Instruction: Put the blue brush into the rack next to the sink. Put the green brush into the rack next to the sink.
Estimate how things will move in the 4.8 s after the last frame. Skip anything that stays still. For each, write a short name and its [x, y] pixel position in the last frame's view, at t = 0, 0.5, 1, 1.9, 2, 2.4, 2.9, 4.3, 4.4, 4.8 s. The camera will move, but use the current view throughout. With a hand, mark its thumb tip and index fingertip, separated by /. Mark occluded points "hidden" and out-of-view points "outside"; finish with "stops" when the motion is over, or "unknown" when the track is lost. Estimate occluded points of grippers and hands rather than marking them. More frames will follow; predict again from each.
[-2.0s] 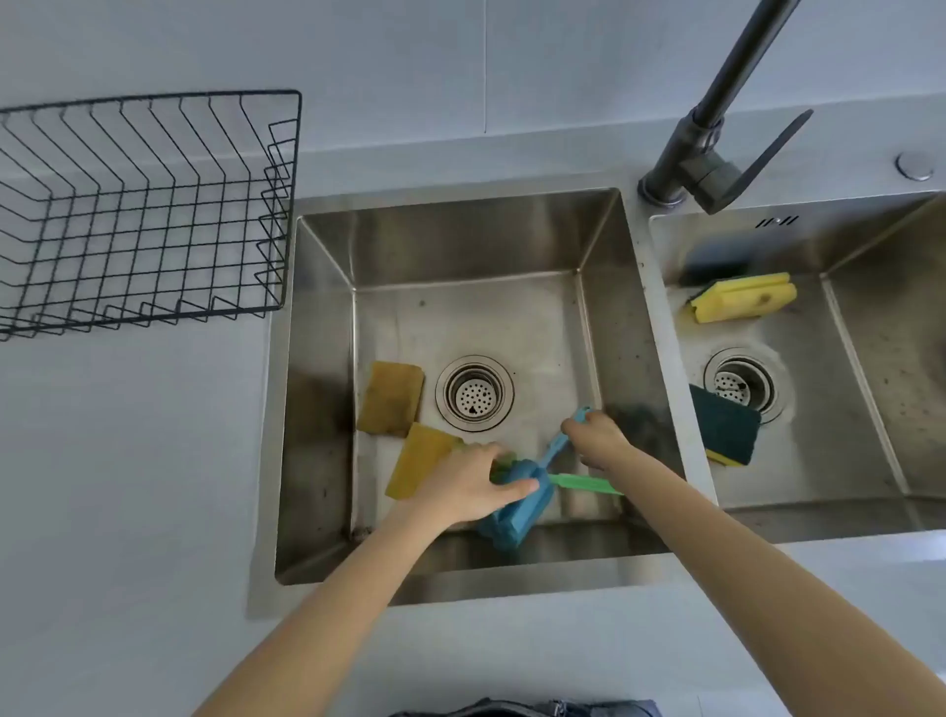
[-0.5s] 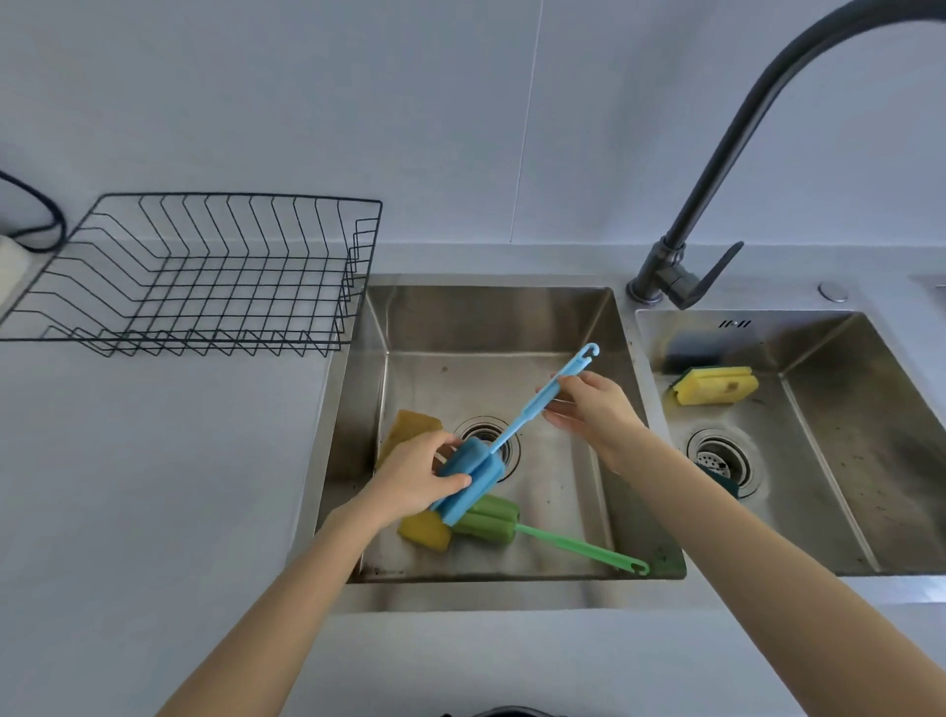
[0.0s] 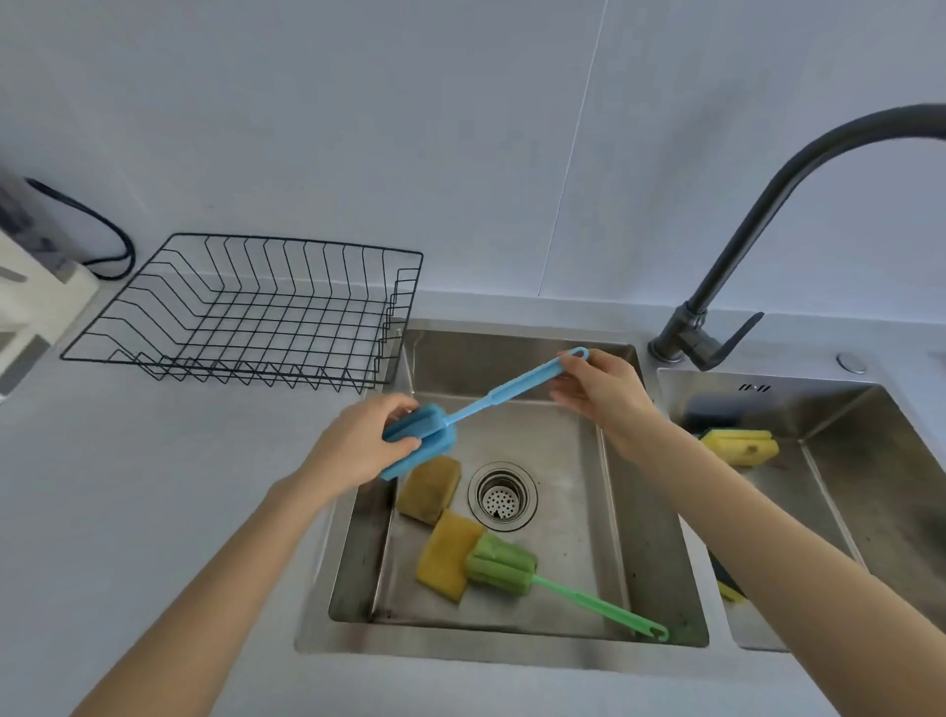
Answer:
blue sponge brush: [466, 412] [400, 319] [376, 281] [395, 284] stops
green sponge brush: [548, 584] [548, 584] [548, 584] [548, 584] [548, 584] [548, 584] [548, 584] [542, 599] [540, 597] [543, 563]
left hand: [419, 438]/[423, 403] [342, 325]/[347, 294] [325, 278]/[327, 262] [353, 285]/[353, 267] [352, 285]/[353, 266] [359, 273]/[358, 246] [418, 268]/[417, 231] [513, 592]/[527, 540] [511, 589]/[525, 538] [517, 559]/[526, 511]
right hand: [561, 357]/[553, 354] [506, 277]/[495, 277] [457, 253]/[446, 251] [474, 258]/[466, 253] [471, 258]/[464, 251] [468, 245]/[472, 225] [505, 285]/[515, 251] [596, 603]/[590, 598] [594, 598]/[588, 595] [599, 558]/[588, 559]

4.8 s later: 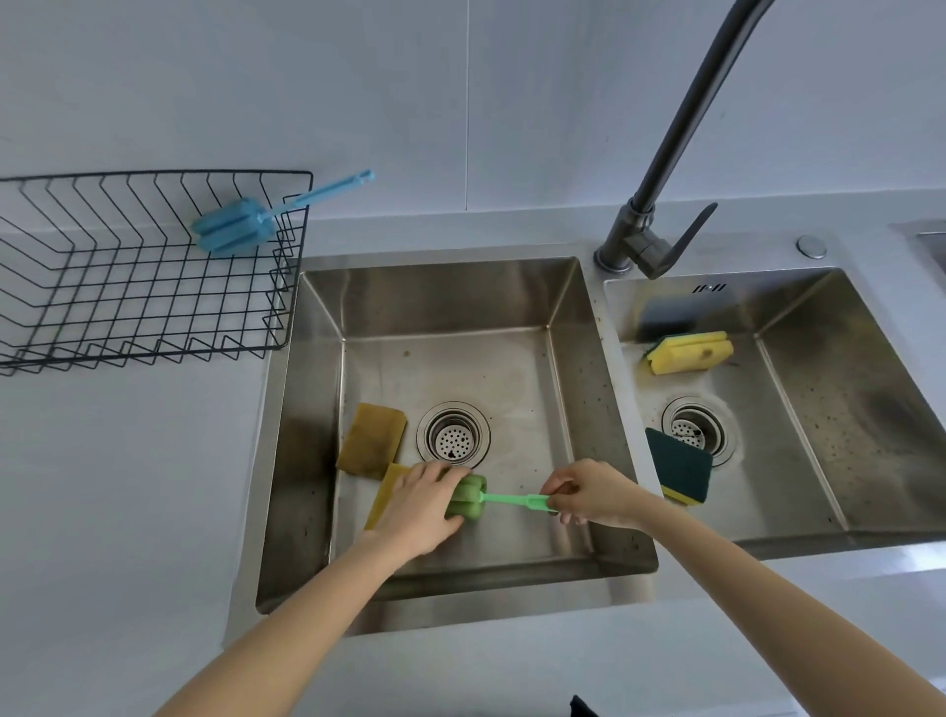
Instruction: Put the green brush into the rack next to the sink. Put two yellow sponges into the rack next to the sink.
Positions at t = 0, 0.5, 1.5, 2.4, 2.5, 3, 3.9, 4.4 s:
green sponge brush: [500, 498] [461, 412] [293, 250] [299, 253] [300, 253] [289, 243] [274, 244] [274, 244]
left hand: [465, 509]/[472, 456] [418, 428]/[417, 373] [206, 263]/[189, 218] [242, 273]/[229, 238] [242, 274]/[229, 237] [239, 252]/[235, 207] [388, 337]/[381, 271] [406, 422]/[398, 370]
right hand: [547, 497]/[538, 497] [551, 413]/[544, 411] [384, 181]/[365, 180] [369, 203]/[360, 202] [371, 205]/[366, 203] [385, 211]/[382, 219] [491, 331]/[486, 311] [493, 415]/[486, 396]

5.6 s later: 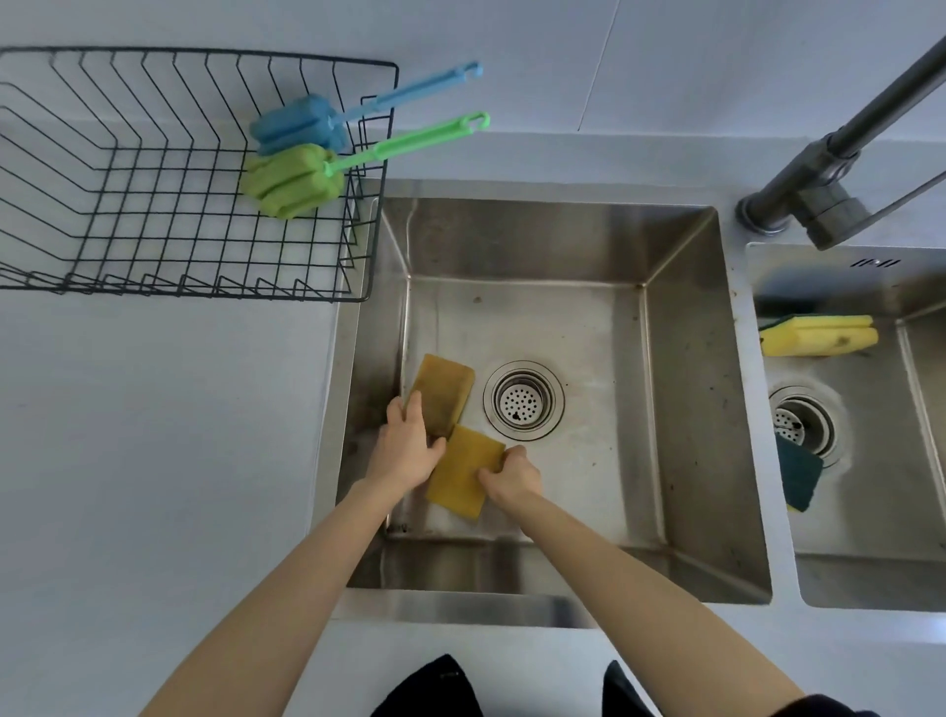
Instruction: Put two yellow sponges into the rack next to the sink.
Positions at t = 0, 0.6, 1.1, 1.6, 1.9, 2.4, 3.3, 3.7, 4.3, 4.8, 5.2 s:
brownish yellow sponge: [440, 393] [447, 400] [467, 384] [465, 356] [432, 322] [255, 207] [101, 155] [142, 179] [140, 159] [118, 155] [117, 138]
plain yellow sponge: [464, 472] [494, 463] [539, 419] [564, 370] [539, 339] [387, 223] [189, 122] [187, 108] [209, 109] [205, 130] [173, 162]
left hand: [445, 436]/[416, 389] [444, 412]/[411, 387] [463, 392]/[437, 376] [457, 376]/[430, 348] [407, 347]/[379, 310] [171, 217]/[153, 177] [16, 142]/[13, 150] [92, 166]/[100, 187] [116, 136]/[121, 161] [91, 134]/[95, 155] [13, 107]/[46, 118]
right hand: [483, 469]/[508, 456] [509, 453]/[528, 440] [562, 406]/[572, 395] [587, 357]/[594, 340] [566, 324]/[568, 302] [387, 192]/[404, 169] [119, 46]/[145, 31] [131, 37]/[134, 19] [158, 36]/[161, 22] [142, 54]/[135, 40] [84, 81]/[77, 73]

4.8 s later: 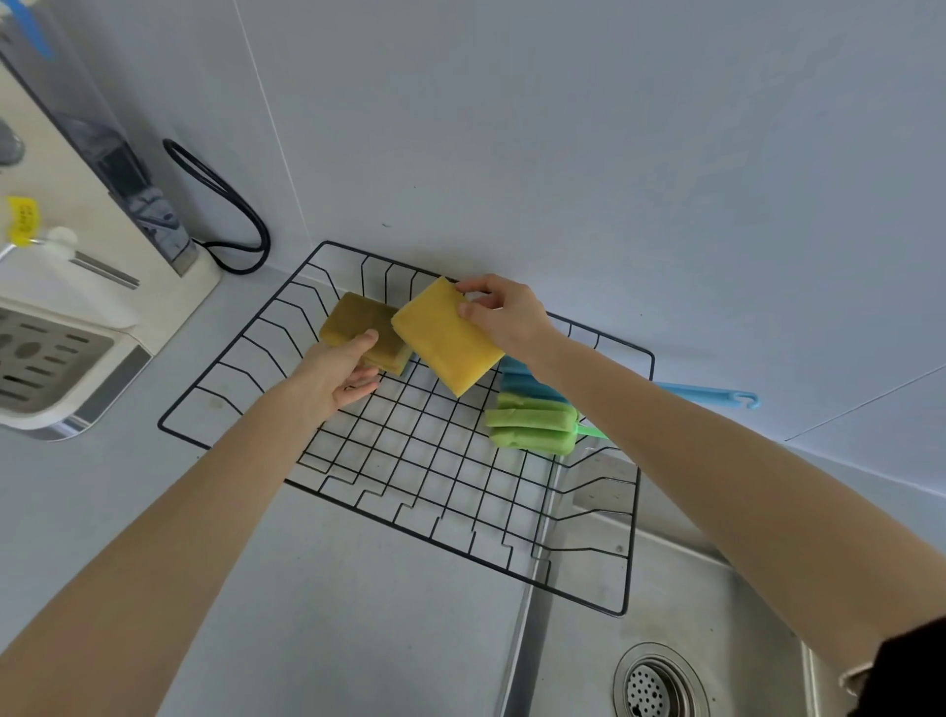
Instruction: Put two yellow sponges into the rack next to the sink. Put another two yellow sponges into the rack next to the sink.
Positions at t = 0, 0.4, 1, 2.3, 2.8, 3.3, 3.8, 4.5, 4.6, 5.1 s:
plain yellow sponge: [446, 336] [414, 356] [362, 369] [355, 373] [331, 357] stops
left hand: [378, 333]/[372, 350] [364, 328]/[363, 323] [311, 366]/[303, 359] [349, 386]/[335, 393] [467, 431]/[439, 355] [728, 610]/[687, 487] outside outside outside outside
right hand: [464, 301]/[454, 282] [421, 317]/[409, 302] [404, 382]/[419, 378] [412, 420]/[422, 382] [550, 503]/[540, 431] [806, 688]/[811, 562] outside outside outside outside

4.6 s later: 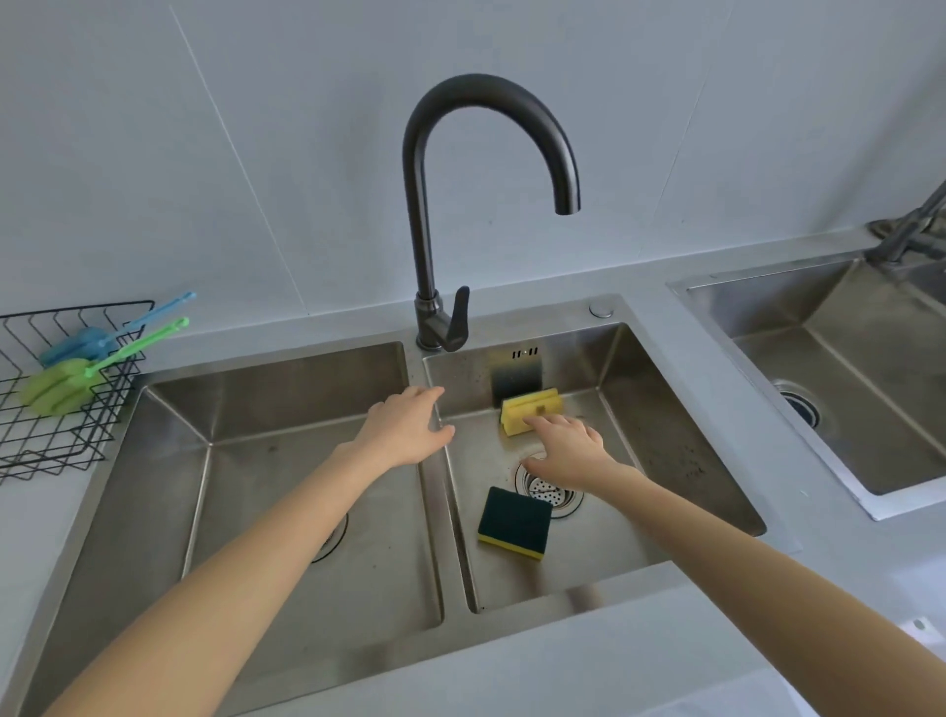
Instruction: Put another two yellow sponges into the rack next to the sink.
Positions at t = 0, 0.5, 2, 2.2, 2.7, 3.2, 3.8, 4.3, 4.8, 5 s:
stained yellow scouring sponge: [531, 409] [531, 409] [520, 419] [510, 416] [498, 392] [475, 377] [374, 397] [184, 429] outside outside
yellow sponge with green pad: [514, 523] [514, 523] [511, 520] [508, 509] [546, 464] [528, 389] [430, 400] [258, 413] [74, 405] [10, 397]
left hand: [456, 423]/[445, 378] [510, 432]/[500, 393] [513, 431]/[501, 410] [506, 425]/[491, 412] [496, 401]/[473, 394] [471, 386]/[455, 385] [360, 413]/[351, 407] [150, 452]/[156, 450] outside outside
right hand: [522, 457]/[522, 414] [540, 481]/[541, 451] [522, 530]/[526, 512] [519, 518]/[527, 499] [542, 471]/[564, 458] [518, 394]/[536, 398] [434, 397]/[449, 397] [252, 413]/[298, 393] [68, 404]/[140, 372] [4, 396]/[82, 361]

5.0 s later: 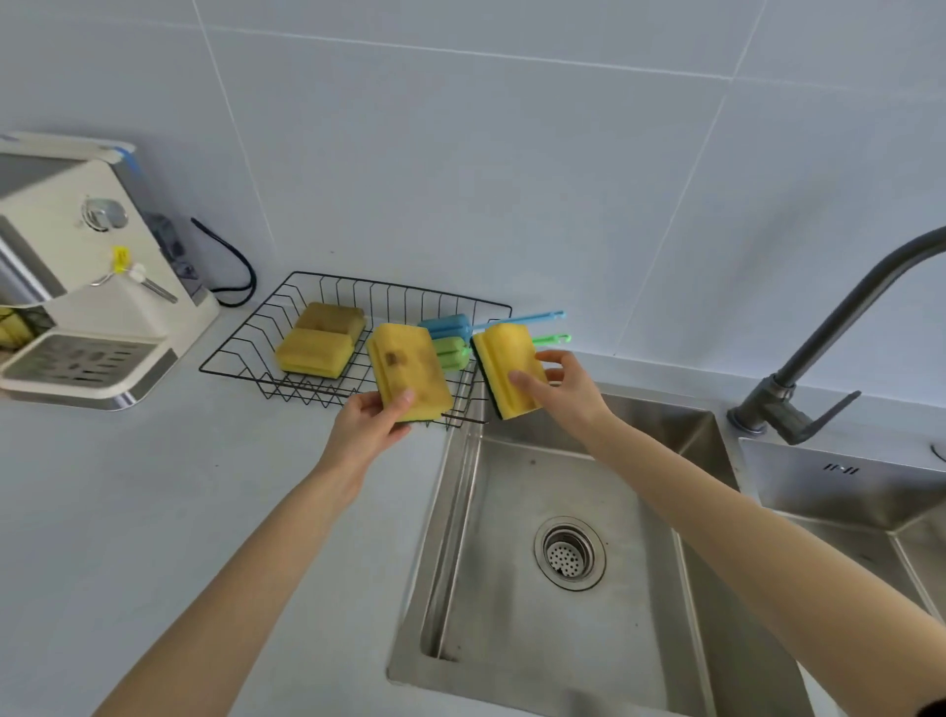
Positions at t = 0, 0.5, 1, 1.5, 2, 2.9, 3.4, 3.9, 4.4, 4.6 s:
stained yellow scouring sponge: [409, 371] [356, 336] [308, 320] [308, 316] [310, 321] [317, 311] [348, 317] [365, 348] [368, 358] [369, 357]
yellow sponge with green pad: [508, 370] [439, 329] [376, 300] [375, 315] [374, 315] [369, 316] [369, 301] stops
left hand: [413, 391]/[405, 395] [352, 348]/[346, 348] [308, 332]/[313, 329] [306, 326]/[310, 324] [308, 332]/[313, 330] [327, 324]/[327, 319] [353, 330]/[356, 339] [349, 346]/[335, 334] [357, 365]/[344, 339] [356, 360]/[347, 336]
right hand: [510, 369]/[536, 354] [439, 329]/[465, 314] [380, 310]/[398, 284] [379, 323]/[388, 298] [381, 328]/[387, 302] [362, 307]/[372, 295] [358, 343]/[367, 309] [380, 374]/[378, 341] [388, 379]/[382, 346] [389, 375]/[385, 344]

